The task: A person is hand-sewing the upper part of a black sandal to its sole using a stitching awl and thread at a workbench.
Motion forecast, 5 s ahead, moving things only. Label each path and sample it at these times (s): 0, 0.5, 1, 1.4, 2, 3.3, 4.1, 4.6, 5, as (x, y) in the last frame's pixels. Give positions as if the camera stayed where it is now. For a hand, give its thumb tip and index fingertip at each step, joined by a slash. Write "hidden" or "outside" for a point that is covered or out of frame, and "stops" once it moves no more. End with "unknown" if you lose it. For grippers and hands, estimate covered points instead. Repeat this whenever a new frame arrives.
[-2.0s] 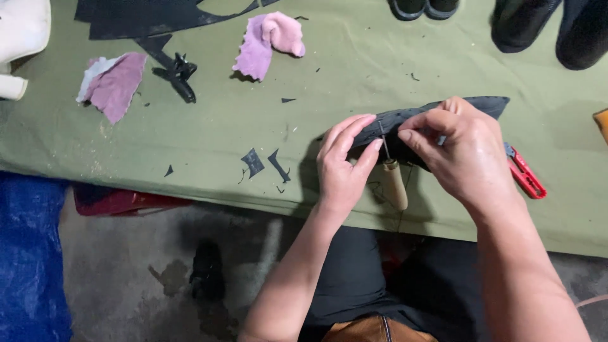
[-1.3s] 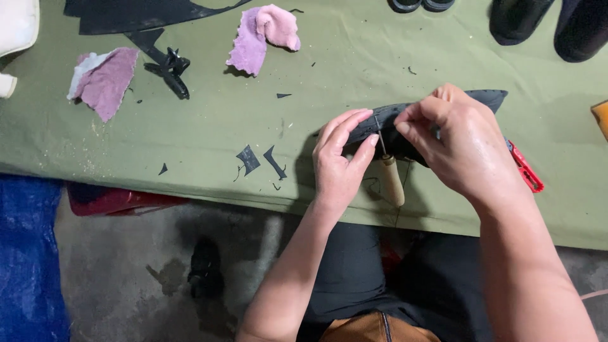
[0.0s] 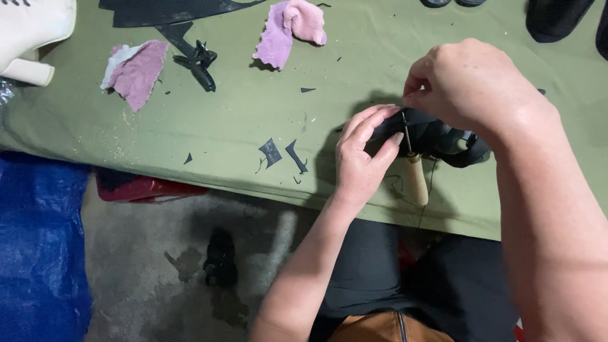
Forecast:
black sandal: (437, 135) (508, 100) (451, 109) (458, 121) (455, 124) (455, 126) stops
black sewing thread: (431, 179) (432, 180) (407, 121) (412, 140) (398, 183) (395, 142) (393, 144) (388, 151) (373, 192)
left hand: (396, 133)/(395, 108) (397, 133)/(381, 109) (397, 136)/(387, 112) (401, 132)/(392, 117) (415, 162)/(405, 151) (406, 152)/(406, 148) (405, 154)/(405, 148) (398, 162)/(398, 156) (375, 167)/(376, 161)
right hand: (417, 97)/(415, 103) (401, 100)/(407, 115) (409, 125)/(411, 143) (425, 153)/(426, 163) (404, 206)/(406, 198) (416, 186)/(421, 174) (405, 187)/(424, 178) stops

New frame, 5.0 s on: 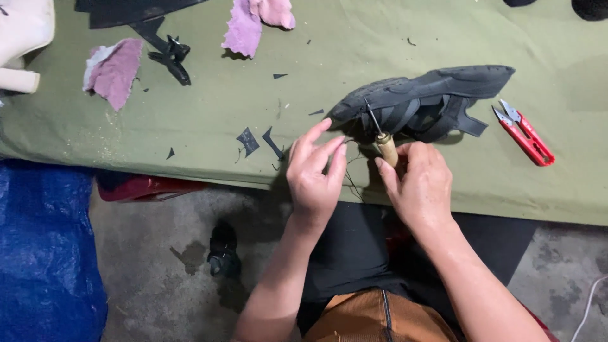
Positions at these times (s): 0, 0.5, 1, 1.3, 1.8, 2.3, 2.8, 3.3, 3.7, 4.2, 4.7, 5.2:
black sandal: (425, 102) (427, 101) (429, 103) (431, 105) (430, 107) (430, 107) (431, 107) (430, 107) (428, 107) (430, 108) (433, 91) (430, 90)
stitching awl with wooden handle: (386, 145) (386, 146) (386, 148) (383, 148) (384, 151) (387, 150) (378, 156) (386, 148) (386, 147) (384, 154) (386, 128) (381, 126)
black sewing thread: (351, 171) (356, 172) (356, 172) (356, 172) (356, 172) (356, 172) (356, 172) (356, 172) (356, 172) (360, 183) (359, 167) (356, 165)
left hand: (340, 143)/(341, 137) (356, 118)/(351, 92) (351, 119)/(358, 95) (352, 116)/(356, 94) (350, 119)/(355, 97) (350, 116)/(356, 97) (350, 115)/(358, 98) (351, 112)/(357, 94) (348, 121)/(347, 97) (363, 118)/(357, 117) (366, 86)/(364, 85) (359, 83)/(357, 83)
right hand: (378, 162)/(401, 155) (380, 165)/(402, 155) (380, 167)/(398, 148) (383, 161)/(389, 148) (379, 166)/(394, 156) (380, 163)/(401, 156) (375, 175)/(371, 177) (379, 162)/(397, 154) (380, 161)/(396, 154) (378, 168)/(394, 161) (379, 135)/(393, 135) (374, 133)/(395, 137)

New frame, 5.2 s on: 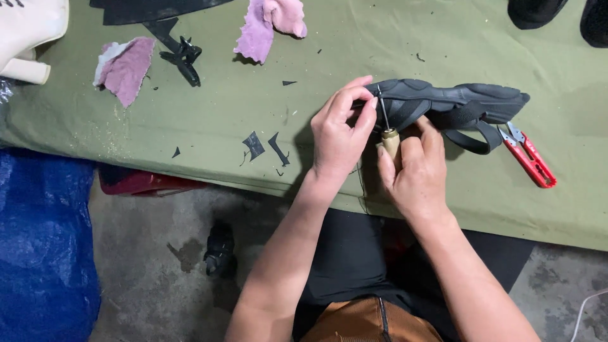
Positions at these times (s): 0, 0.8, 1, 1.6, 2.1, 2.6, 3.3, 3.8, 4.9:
black sandal: (440, 107) (444, 115) (444, 115) (449, 103) (451, 93) (451, 96) (455, 101) (456, 98) (451, 103)
stitching awl with wooden handle: (390, 141) (392, 145) (393, 144) (408, 153) (406, 146) (406, 145) (403, 146) (402, 146) (400, 156)
black sewing thread: (362, 177) (364, 177) (364, 177) (381, 190) stops
left hand: (372, 98)/(370, 98) (374, 104)/(370, 104) (374, 105)/(371, 105) (384, 111)/(380, 97) (381, 106)/(379, 93) (381, 106)/(379, 95) (381, 107)/(381, 105) (382, 109)/(380, 109) (382, 128)/(371, 109)
right hand: (383, 147)/(403, 151) (382, 153)/(401, 164) (383, 153)/(403, 164) (405, 164)/(403, 162) (404, 156)/(403, 140) (400, 157)/(411, 137) (396, 158)/(409, 141) (394, 156)/(406, 140) (391, 165)/(406, 151)

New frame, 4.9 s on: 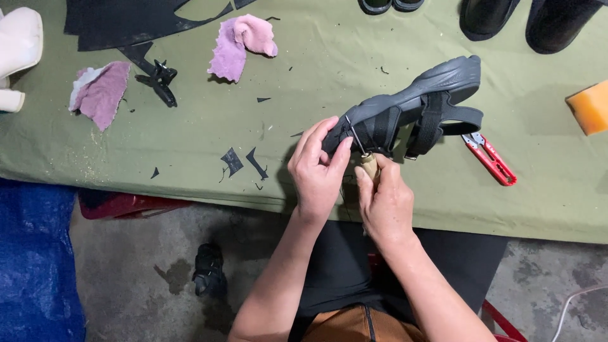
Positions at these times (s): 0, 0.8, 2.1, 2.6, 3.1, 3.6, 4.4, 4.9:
black sandal: (407, 112) (408, 114) (412, 118) (414, 119) (415, 123) (413, 121) (416, 125) (409, 114)
stitching awl with wooden handle: (369, 163) (364, 165) (367, 163) (369, 162) (370, 165) (371, 166) (373, 176) (375, 179)
left hand: (347, 138)/(334, 121) (341, 139)/(333, 119) (342, 132)/(339, 111) (342, 132)/(339, 109) (343, 133)/(340, 111) (342, 133)/(339, 110) (344, 136)/(341, 113) (337, 130)/(332, 109)
right hand: (361, 172)/(374, 159) (355, 173)/(372, 161) (373, 166)/(359, 147) (368, 169)/(367, 163) (373, 168)/(361, 168) (373, 167)/(361, 167) (378, 174)/(358, 175) (373, 185)/(379, 179)

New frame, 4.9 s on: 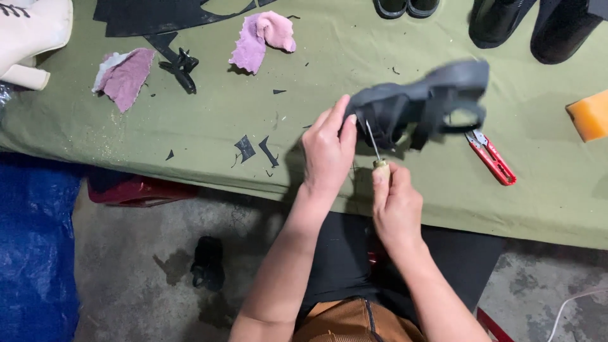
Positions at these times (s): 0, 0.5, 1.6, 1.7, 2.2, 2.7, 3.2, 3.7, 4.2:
black sandal: (418, 106) (421, 115) (424, 120) (423, 120) (425, 123) (424, 127) stops
stitching awl with wooden handle: (381, 168) (391, 174) (421, 165) (417, 162) (407, 159) (402, 166) (402, 168) (402, 168) (412, 162)
black sewing thread: (352, 190) (352, 190) (352, 190) (352, 190) (357, 186) (364, 160) (367, 156) (370, 162) (380, 169)
left hand: (349, 117)/(346, 96) (357, 124)/(355, 101) (361, 129)/(359, 117) (362, 131)/(360, 118) (362, 126)/(363, 125) (365, 144)/(353, 134) (361, 142)/(356, 145) (359, 166)/(362, 160) (375, 176)/(387, 181)
right hand: (380, 173)/(385, 169) (403, 171)/(374, 169) (387, 159)/(411, 149) (383, 156)/(410, 139) (382, 157)/(401, 166) (382, 160)/(398, 171) (383, 162)/(399, 173) (383, 161)/(398, 170) (384, 164)/(387, 165)

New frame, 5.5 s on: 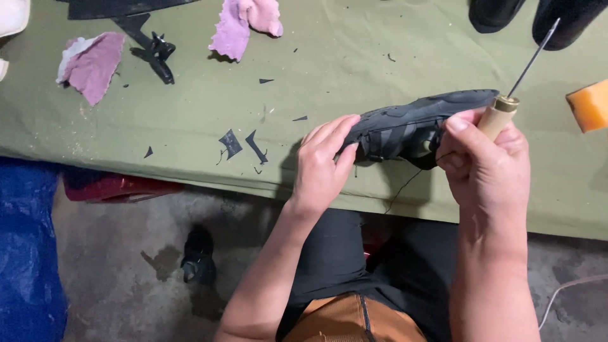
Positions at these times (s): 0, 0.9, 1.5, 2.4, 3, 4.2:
black sandal: (413, 123) (418, 126) (418, 124) (416, 108) (418, 118) (419, 126)
stitching awl with wooden handle: (502, 110) (528, 104) (529, 149) (332, 232) (479, 208) (536, 139)
black sewing thread: (407, 184) (413, 184) (419, 193) (339, 165) (385, 168) (421, 190)
left hand: (351, 142)/(356, 119) (354, 146)/(360, 122) (353, 144)/(358, 120) (355, 125)/(353, 101) (355, 134)/(356, 110) (367, 145)/(372, 131)
right hand: (451, 120)/(459, 131) (489, 106)/(501, 115) (471, 150)/(478, 159) (325, 225)/(325, 220) (419, 191)/(429, 191) (464, 138)/(465, 142)

